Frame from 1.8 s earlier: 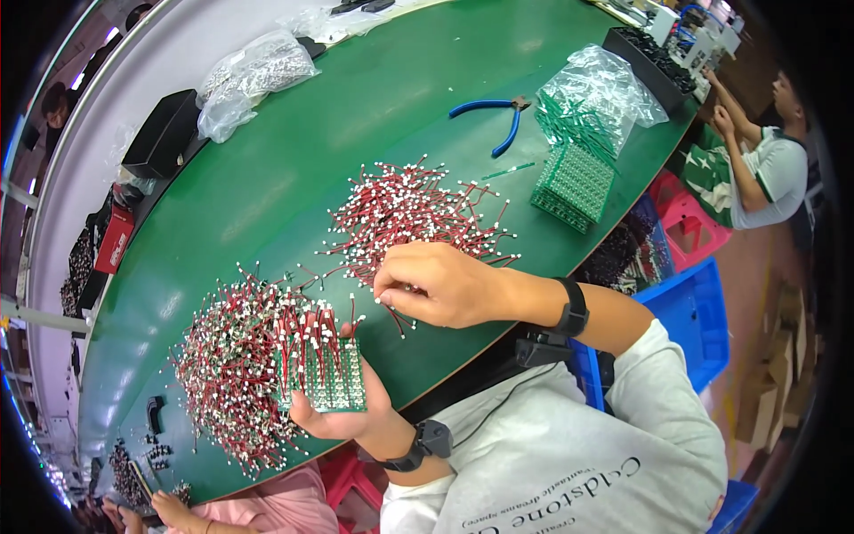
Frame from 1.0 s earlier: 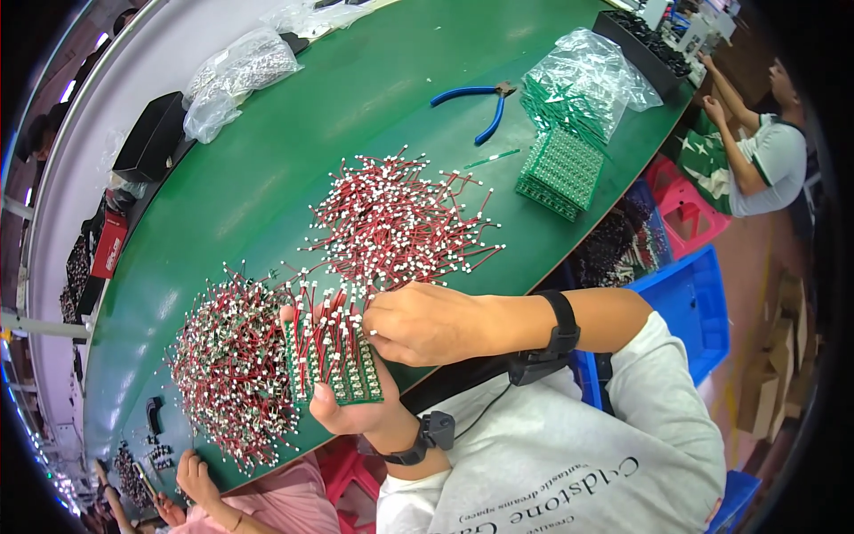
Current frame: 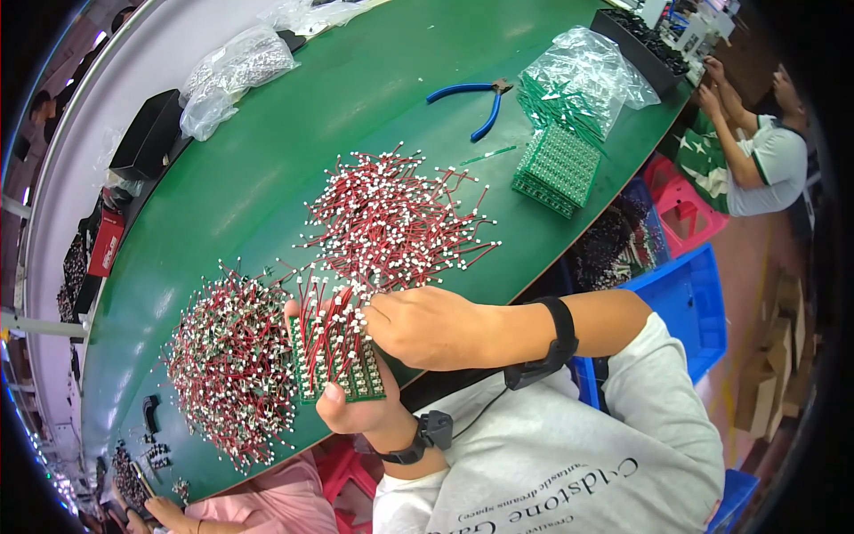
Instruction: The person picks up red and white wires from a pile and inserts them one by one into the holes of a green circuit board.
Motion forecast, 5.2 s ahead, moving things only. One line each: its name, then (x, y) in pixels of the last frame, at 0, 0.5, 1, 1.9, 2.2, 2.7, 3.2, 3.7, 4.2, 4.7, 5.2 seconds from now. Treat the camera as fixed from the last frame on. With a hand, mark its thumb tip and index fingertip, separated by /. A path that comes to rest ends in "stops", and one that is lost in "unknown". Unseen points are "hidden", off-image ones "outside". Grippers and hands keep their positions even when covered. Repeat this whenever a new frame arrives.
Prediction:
green circuit board with wires: (338, 359) (337, 358) (304, 378) (317, 371) (327, 366) (334, 362) (346, 359) (354, 355) (308, 378) (320, 369) (328, 369)
red wire with white connectors: hidden hidden hidden hidden hidden hidden hidden hidden (407, 298) (359, 330) (366, 336)
left hand: (331, 387)/(294, 304) (328, 389)/(296, 305) (280, 407)/(262, 332) (288, 396)/(280, 328) (305, 396)/(287, 319) (326, 388)/(288, 313) (354, 384)/(303, 309) (359, 385)/(315, 303) (299, 408)/(264, 332) (312, 395)/(284, 321) (322, 396)/(287, 321)
right hand: (393, 338)/(388, 326) (380, 340)/(372, 326) (388, 328)/(382, 322) (368, 352)/(362, 342) (369, 351)/(369, 338) (377, 347)/(368, 330) (392, 351)/(387, 337) (393, 346)/(383, 331) (428, 306)/(424, 307) (383, 316)/(374, 311) (383, 366)/(377, 355)

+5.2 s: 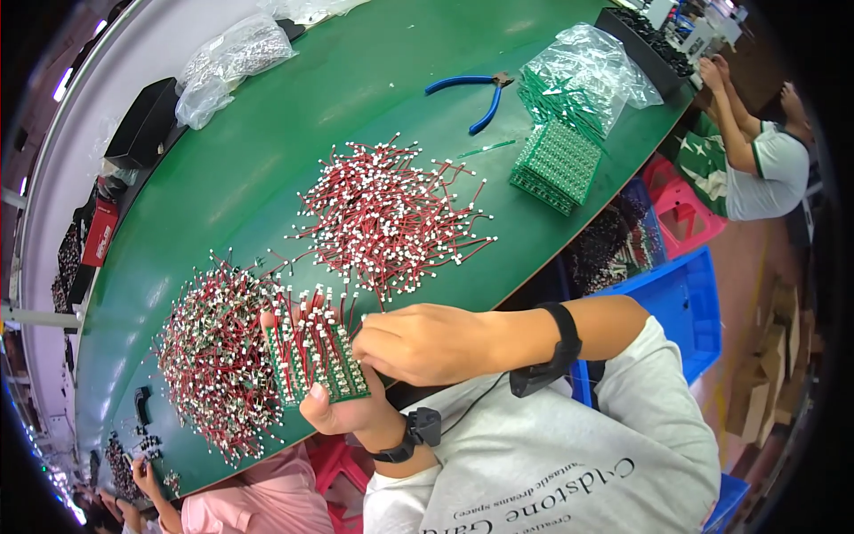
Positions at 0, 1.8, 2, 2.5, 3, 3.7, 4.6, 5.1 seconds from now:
green circuit board with wires: (318, 363) (303, 364) (307, 356) (302, 356) (300, 355) (314, 356) (323, 348) (289, 363)
red wire with white connectors: hidden (383, 300) (375, 301) (359, 310) (338, 321) (349, 326) hidden hidden
left hand: (310, 391)/(277, 313) (271, 396)/(257, 314) (267, 388)/(264, 309) (270, 382)/(277, 303) (277, 378)/(272, 303) (310, 382)/(284, 304) (328, 383)/(310, 303) (273, 390)/(266, 313)
right hand: (373, 361)/(368, 350) (409, 293)/(396, 284) (397, 308)/(390, 303) (393, 307)/(387, 304) (348, 318)/(337, 309) (361, 358)/(361, 345) (371, 351)/(363, 334) (399, 292)/(392, 289)

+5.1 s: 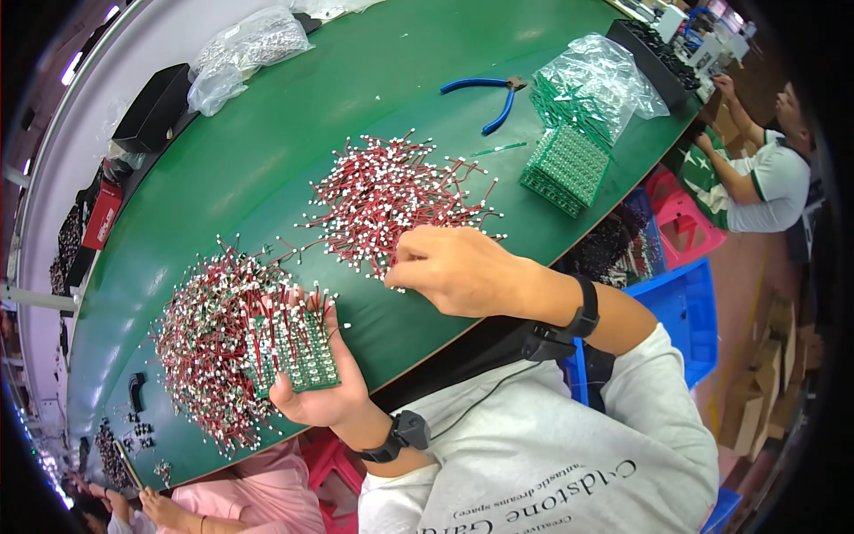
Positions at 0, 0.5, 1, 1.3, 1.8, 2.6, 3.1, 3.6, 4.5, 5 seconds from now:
green circuit board with wires: (294, 351) (303, 347) (299, 352) (303, 348) (324, 347) (337, 339) (305, 351) (316, 345) (320, 341) (325, 342)
red wire with white connectors: hidden hidden (350, 251) (358, 324) (363, 311) hidden hidden hidden hidden hidden
red wire with white connectors: hidden hidden hidden hidden hidden hidden (397, 283) (386, 274) (357, 327) hidden
left hand: (276, 378)/(272, 300) (283, 376)/(283, 298) (282, 379)/(275, 302) (290, 374)/(278, 298) (324, 376)/(306, 294) (337, 372)/(322, 287) (284, 378)/(282, 303) (296, 369)/(294, 296) (303, 361)/(305, 296) (325, 364)/(319, 296)
right hand: (409, 285)/(401, 281) (386, 282)/(378, 275) (354, 250)/(350, 245) (371, 326)/(370, 315) (374, 352)/(377, 341) (383, 352)/(373, 333) (420, 285)/(410, 281) (375, 277)/(371, 269) (375, 352)/(366, 339) (375, 350)/(379, 338)

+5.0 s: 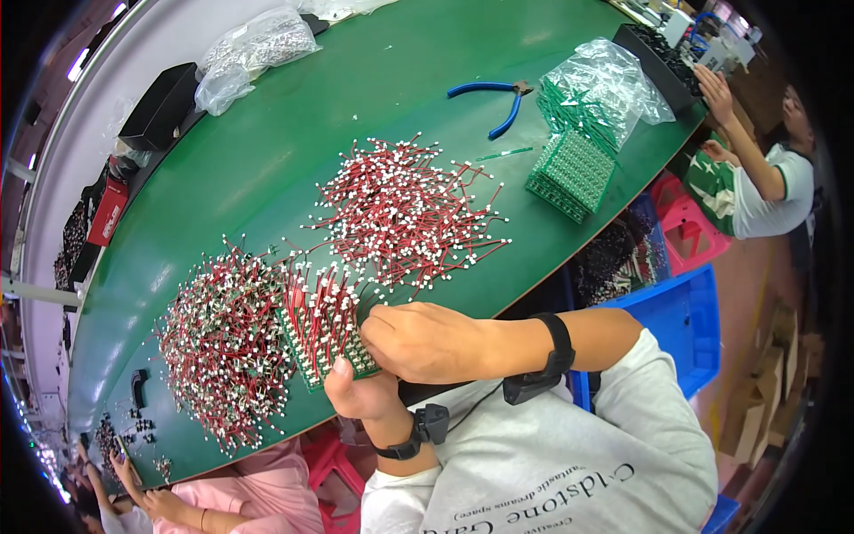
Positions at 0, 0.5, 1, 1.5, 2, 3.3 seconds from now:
green circuit board with wires: (330, 343) (334, 340) (331, 342) (303, 353) (322, 350) (335, 344)
left hand: (328, 365)/(324, 298) (330, 371)/(328, 295) (321, 369)/(323, 302) (279, 375)/(284, 309) (300, 372)/(301, 307) (313, 395)/(346, 329)
right hand: (378, 353)/(383, 341) (386, 353)/(381, 339) (379, 348)/(364, 333) (437, 330)/(433, 320) (401, 363)/(396, 353) (373, 374)/(372, 357)

